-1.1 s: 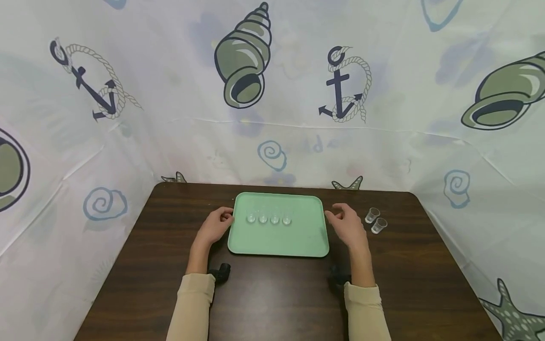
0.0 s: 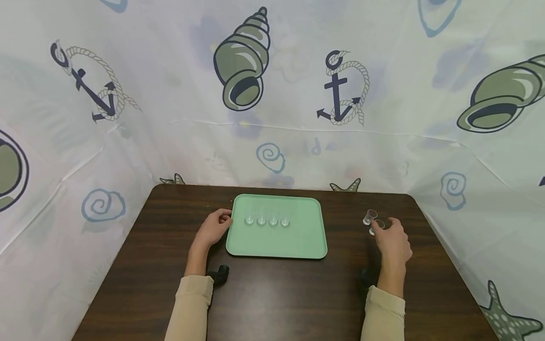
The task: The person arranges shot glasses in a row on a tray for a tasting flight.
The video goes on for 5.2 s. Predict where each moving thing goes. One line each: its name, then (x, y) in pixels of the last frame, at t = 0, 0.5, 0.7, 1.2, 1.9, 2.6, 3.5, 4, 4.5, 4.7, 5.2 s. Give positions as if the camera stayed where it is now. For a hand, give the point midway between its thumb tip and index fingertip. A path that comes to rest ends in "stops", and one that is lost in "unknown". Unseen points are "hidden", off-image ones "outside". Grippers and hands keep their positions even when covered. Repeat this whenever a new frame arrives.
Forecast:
clear shot glass: (377, 226) (377, 226) (378, 227) (377, 228) (377, 228) (379, 226) (363, 216) (350, 208) (339, 205) (333, 205) (318, 211)
right hand: (375, 221) (373, 224) (372, 224) (367, 225) (369, 226) (370, 223) (356, 212) (342, 206) (331, 203) (325, 204) (308, 209)

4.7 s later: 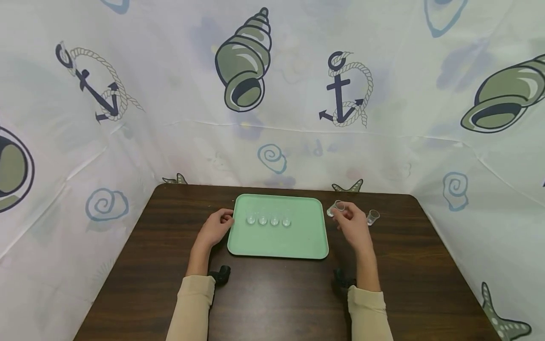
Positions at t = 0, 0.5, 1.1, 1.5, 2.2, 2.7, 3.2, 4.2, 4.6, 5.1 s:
clear shot glass: (335, 208) (319, 213) (306, 219) (302, 222) stops
right hand: (327, 207) (308, 212) (294, 217) (291, 219) (290, 218) (291, 218) (304, 215) (353, 206) (362, 208) (366, 214)

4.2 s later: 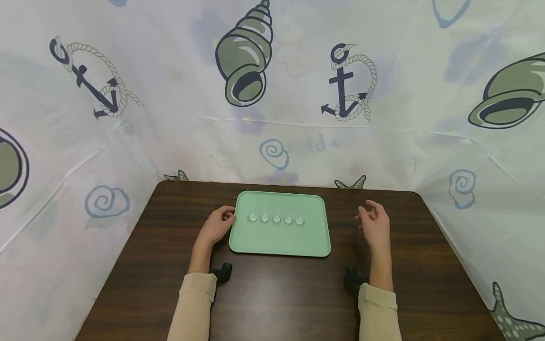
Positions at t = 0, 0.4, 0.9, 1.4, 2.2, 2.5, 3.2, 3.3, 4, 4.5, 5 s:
clear shot glass: (375, 216) (375, 216) (376, 214) (376, 214) (366, 216) (365, 217) (365, 214) (365, 214) (353, 212) (340, 210) (329, 210)
right hand: (356, 203) (365, 205) (369, 210) (370, 211) (359, 212) (357, 212) (357, 210) (357, 209) (344, 207) (332, 206) (319, 208)

